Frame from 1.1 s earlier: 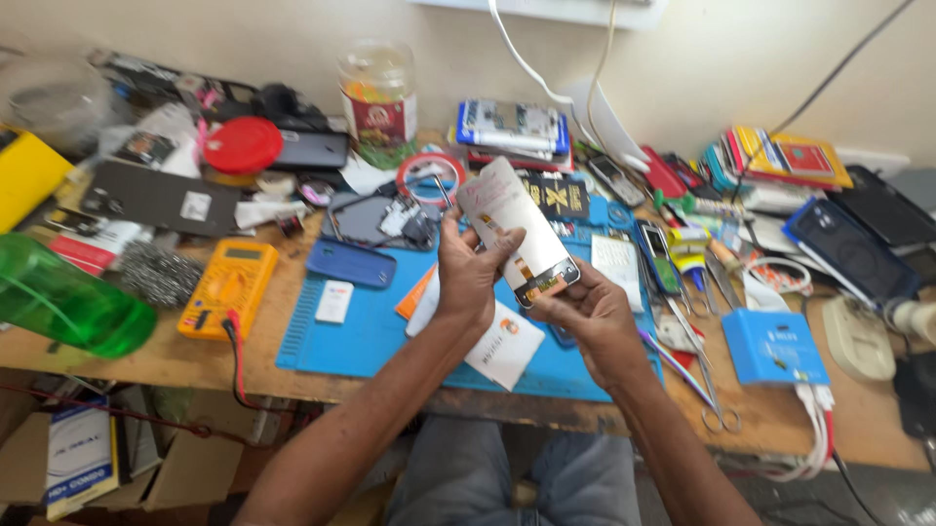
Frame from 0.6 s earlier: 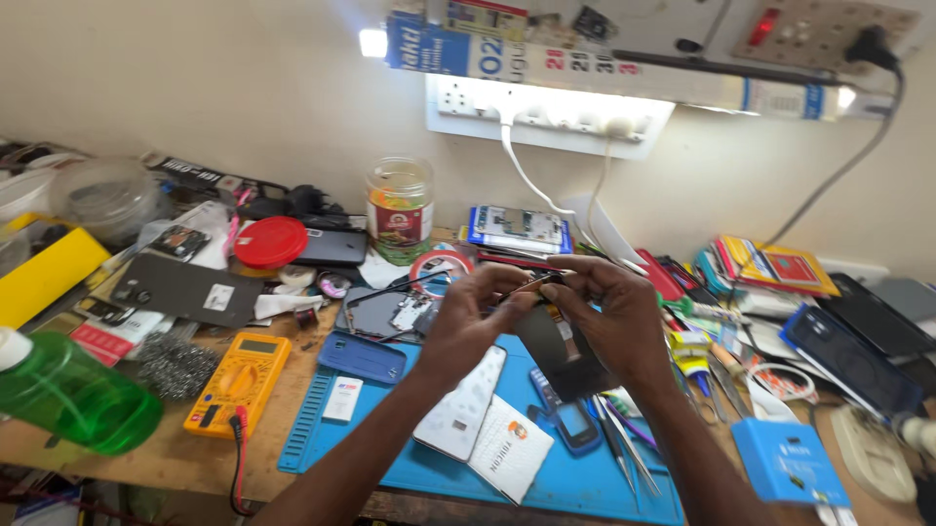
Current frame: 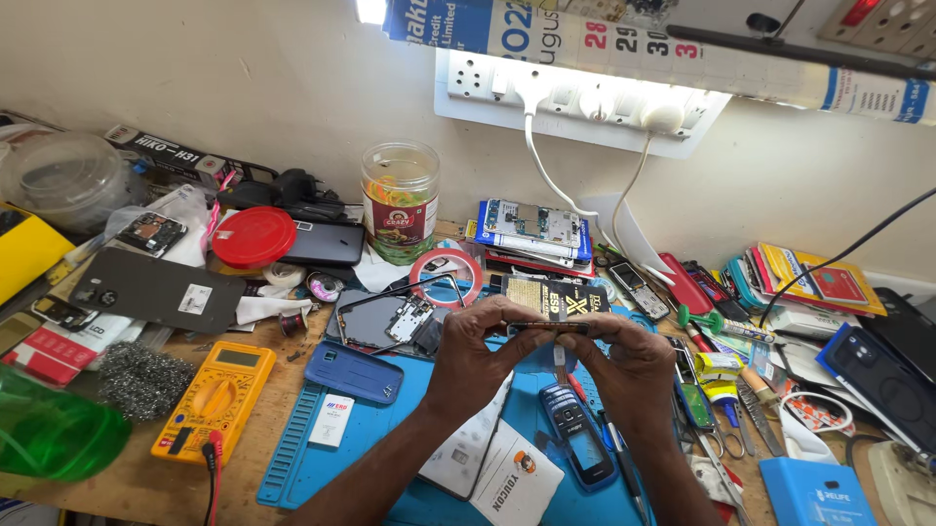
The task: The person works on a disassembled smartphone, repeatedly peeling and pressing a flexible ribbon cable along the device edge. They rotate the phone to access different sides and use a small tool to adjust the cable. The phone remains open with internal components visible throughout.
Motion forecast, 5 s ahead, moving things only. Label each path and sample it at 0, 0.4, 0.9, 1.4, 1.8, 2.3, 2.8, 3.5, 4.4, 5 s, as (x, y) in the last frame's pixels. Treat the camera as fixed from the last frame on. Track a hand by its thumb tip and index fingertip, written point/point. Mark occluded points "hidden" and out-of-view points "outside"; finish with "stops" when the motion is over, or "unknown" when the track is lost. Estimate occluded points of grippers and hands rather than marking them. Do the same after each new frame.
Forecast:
phone display panel with ribbon cable: (548, 327) (551, 333) (546, 387) (541, 401) (538, 401) (545, 400) (537, 410) (503, 416) (501, 415) (485, 430)
purple cleaning brush: (699, 471) (699, 471) (699, 471) (699, 471) hidden hidden hidden hidden hidden (651, 464)
left hand: (546, 337)/(544, 324) (546, 343)/(544, 330) (540, 329)/(543, 313) (542, 329)/(545, 319) (524, 314)/(538, 314) (523, 310)/(538, 318) (556, 366)/(556, 351) (542, 359)/(543, 353) (548, 362)/(545, 354) (545, 399)/(541, 397)
right hand: (568, 344)/(573, 323) (565, 347)/(567, 329) (570, 340)/(571, 315) (564, 333)/(555, 324) (572, 327)/(556, 322) (557, 334)/(554, 325) (561, 344)/(564, 361) (606, 370)/(586, 368) (575, 375)/(562, 383) (655, 487)/(661, 456)

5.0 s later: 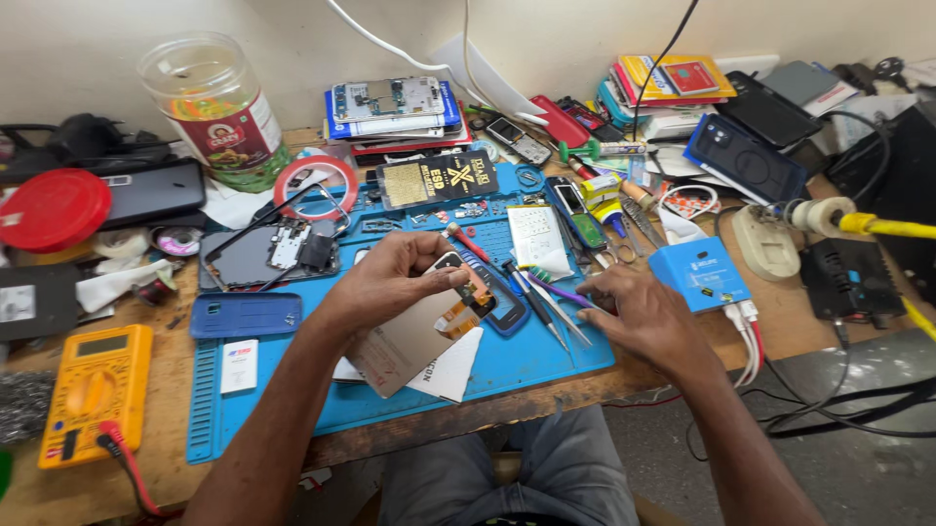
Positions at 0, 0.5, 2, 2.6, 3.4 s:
phone display panel with ribbon cable: (420, 324) (434, 327) (446, 331) (447, 320) (457, 332)
purple cleaning brush: (576, 300) (530, 296) (502, 280) (522, 292) (495, 252)
left hand: (464, 277)/(462, 278) (470, 275)/(477, 276) (475, 284)/(484, 278) (475, 272)/(481, 271) (487, 282)/(495, 277)
right hand: (584, 317)/(584, 290) (570, 342)/(534, 281) (540, 323)/(503, 256) (564, 342)/(517, 269) (534, 289)/(499, 239)

